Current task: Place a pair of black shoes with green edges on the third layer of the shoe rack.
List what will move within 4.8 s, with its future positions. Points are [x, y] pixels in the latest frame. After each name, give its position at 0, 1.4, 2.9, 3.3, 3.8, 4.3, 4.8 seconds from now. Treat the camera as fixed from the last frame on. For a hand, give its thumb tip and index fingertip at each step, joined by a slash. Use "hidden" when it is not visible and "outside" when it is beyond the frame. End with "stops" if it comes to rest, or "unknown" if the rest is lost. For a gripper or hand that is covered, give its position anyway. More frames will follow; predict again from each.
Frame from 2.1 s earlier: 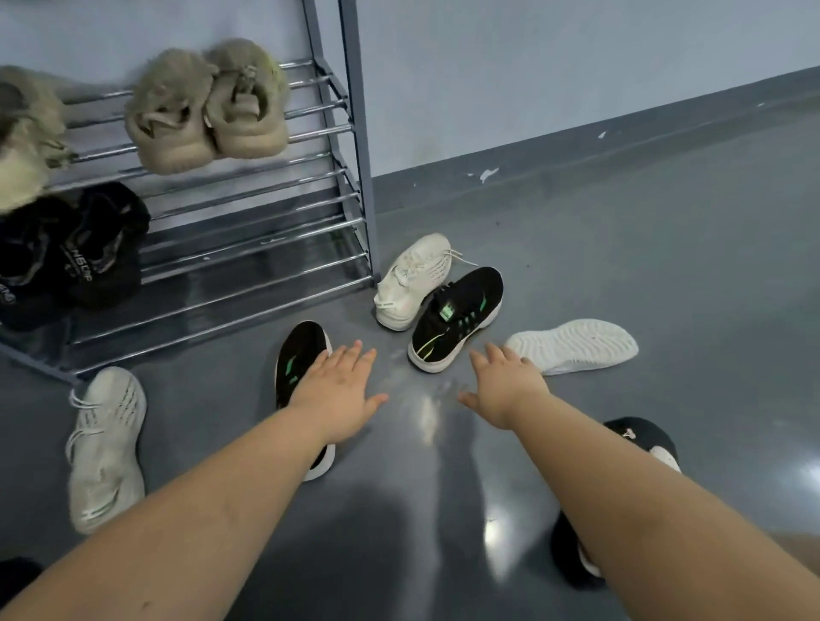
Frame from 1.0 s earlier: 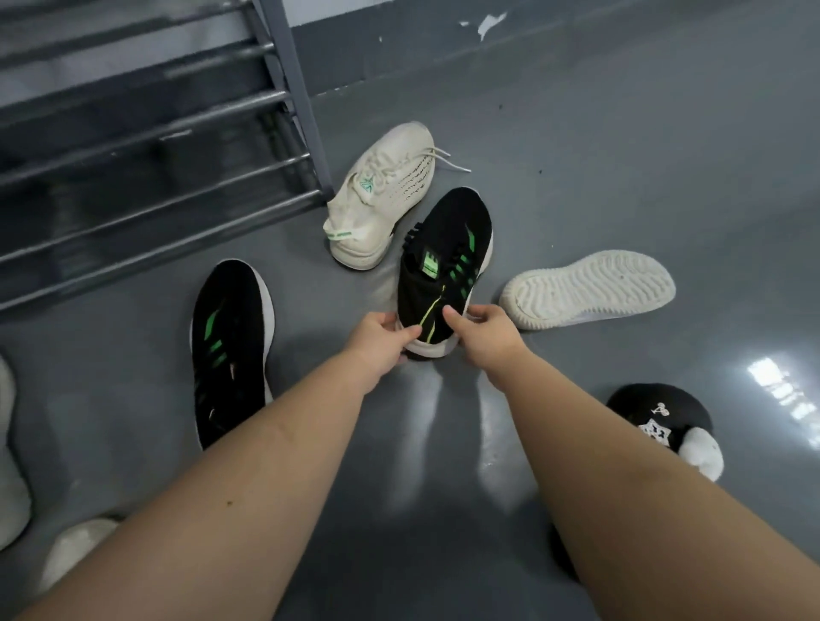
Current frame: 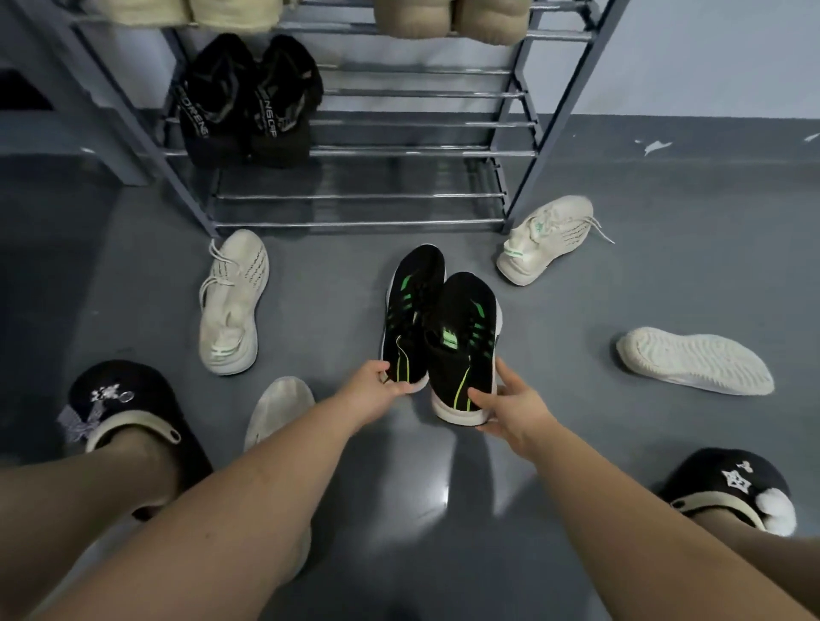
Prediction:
black sneaker with green stripes: [464, 348] [472, 362] [466, 202] [475, 163] [474, 130] [470, 127] [470, 118]
black sneaker with green stripes: [411, 318] [405, 361] [378, 206] [395, 173] [406, 128] [407, 129] [408, 119]
left hand: [412, 383]/[390, 365] [402, 403]/[400, 406] [376, 259]/[373, 260] [397, 218]/[397, 220] [404, 154]/[404, 161] [410, 152]/[375, 153] [428, 163]/[386, 136]
right hand: [467, 396]/[488, 359] [470, 404]/[479, 366] [467, 241]/[486, 198] [476, 193]/[493, 159] [474, 151]/[494, 140] [462, 155]/[471, 146] [462, 172]/[485, 138]

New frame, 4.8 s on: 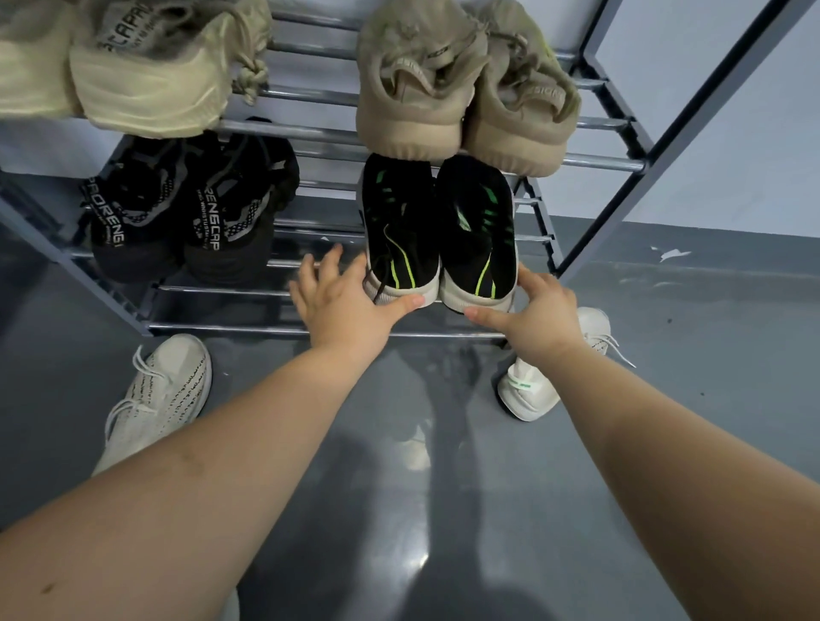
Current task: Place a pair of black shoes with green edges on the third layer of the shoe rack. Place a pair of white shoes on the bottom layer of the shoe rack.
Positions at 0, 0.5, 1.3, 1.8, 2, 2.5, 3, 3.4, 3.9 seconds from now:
white sneaker with black-lettered heel tab: [788, 570] [788, 570] [788, 570] [788, 570] [788, 570] [788, 570] [801, 579] [726, 571] [697, 613]
left hand: [421, 292]/[369, 249] [419, 298]/[346, 241] [547, 581]/[543, 438] outside/[734, 504] [735, 591]/[719, 490] [713, 554]/[686, 482] [704, 572]/[688, 511] [621, 546]/[644, 485] [633, 570]/[583, 506]
right hand: [464, 305]/[495, 260] [465, 305]/[508, 254] [701, 600]/[706, 450] outside outside [746, 563]/[752, 511] [748, 548]/[750, 503] [726, 566]/[726, 545] outside/[704, 573]

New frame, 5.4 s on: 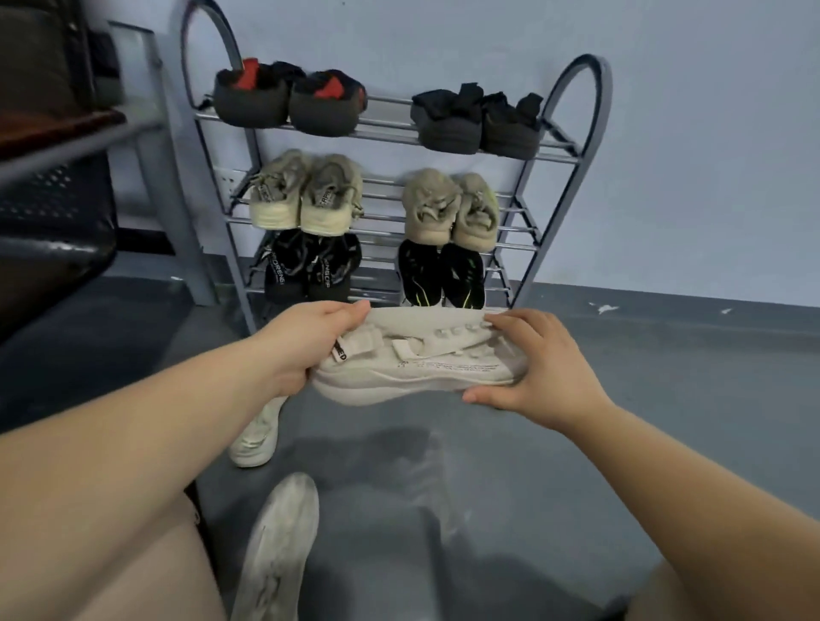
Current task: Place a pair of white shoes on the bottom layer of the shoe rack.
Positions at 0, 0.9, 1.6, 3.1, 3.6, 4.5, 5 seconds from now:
white sneaker with black-lettered heel tab: [418, 353] [456, 345] [324, 373] [354, 558] [349, 552] [361, 538] [391, 491]
white sneaker with black-lettered heel tab: [277, 553] [277, 553] [277, 553] [278, 566] [280, 559] [304, 550] [322, 500]
left hand: [368, 303]/[374, 320] [416, 313]/[444, 342] [298, 372]/[329, 387] [274, 570]/[253, 607] [281, 580]/[282, 601] [310, 569]/[317, 557] [311, 512]/[327, 507]
right hand: [461, 394]/[481, 318] [479, 325]/[470, 321] [359, 385]/[343, 383] [366, 579]/[364, 568] [360, 548]/[354, 561] [364, 538]/[370, 541] [397, 496]/[386, 496]

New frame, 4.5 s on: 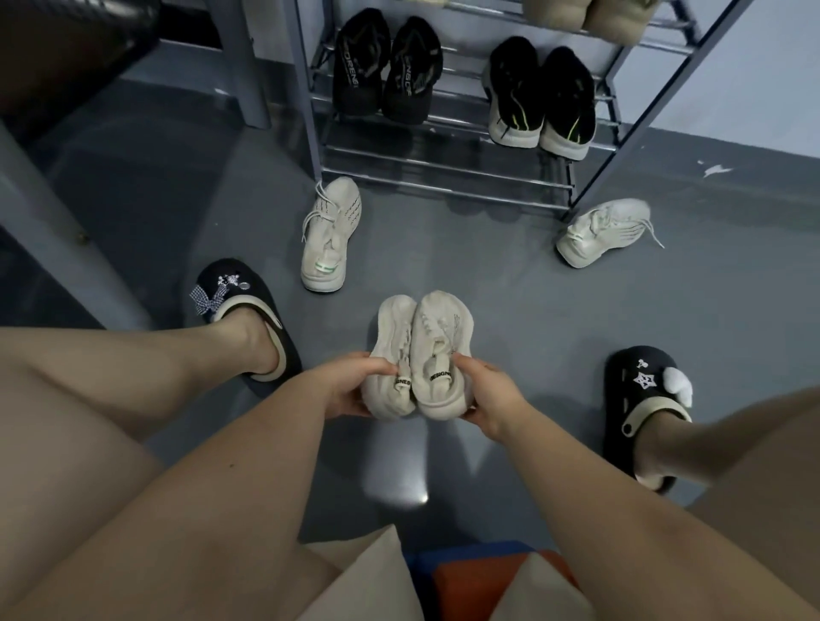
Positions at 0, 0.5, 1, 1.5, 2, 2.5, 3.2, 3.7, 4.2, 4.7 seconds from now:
white sneaker with black-lettered heel tab: [442, 355] [484, 312] [474, 234] [436, 197] [421, 172] [396, 165] [399, 157] stops
white sneaker with black-lettered heel tab: [392, 356] [413, 313] [402, 233] [377, 190] [372, 163] [357, 160] stops
white knit sneaker with green heel tab: [331, 234] [331, 234] [331, 234] [331, 234] [331, 234] [331, 234] [331, 233] [376, 254] [476, 263] [474, 263]
left hand: [397, 372]/[400, 366] [402, 323]/[416, 322] [381, 245]/[397, 247] [350, 210]/[367, 203] [350, 181]/[359, 175] [335, 167]/[345, 154] [317, 224]/[306, 236] [361, 257]/[358, 263] [463, 259]/[464, 264] [562, 235]/[552, 217]
right hand: [448, 353]/[449, 359] [492, 316]/[478, 317] [476, 242]/[464, 235] [435, 207]/[432, 212] [426, 177]/[428, 185] [395, 169]/[402, 172] [355, 220]/[368, 226] [385, 267]/[381, 260] [490, 273]/[488, 268] [580, 248]/[590, 261]

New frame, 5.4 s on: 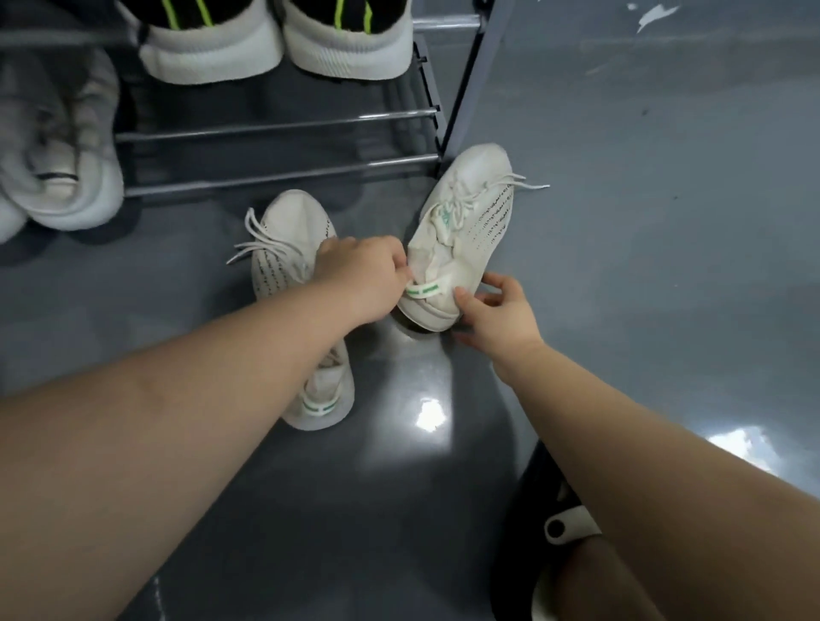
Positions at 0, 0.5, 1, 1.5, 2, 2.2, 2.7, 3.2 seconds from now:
white knit sneaker with green heel tab: [302, 307] [302, 307] [296, 306] [288, 254] [272, 149] [273, 170] [279, 148] [256, 141]
white knit sneaker with green heel tab: [457, 237] [376, 283] [376, 286] [383, 232] [359, 150] [349, 157] [350, 134] [334, 131]
left hand: [416, 257]/[406, 266] [319, 339]/[300, 309] [291, 364]/[282, 339] [254, 307]/[266, 277] [239, 150]/[244, 148] [261, 172]/[229, 168] [289, 172]/[240, 125] [272, 211]/[207, 117]
right hand: [456, 287]/[474, 277] [413, 342]/[414, 314] [392, 355]/[403, 326] [410, 315]/[409, 282] [372, 180]/[388, 159] [339, 178]/[364, 170] [336, 163]/[386, 101] [315, 198]/[359, 113]

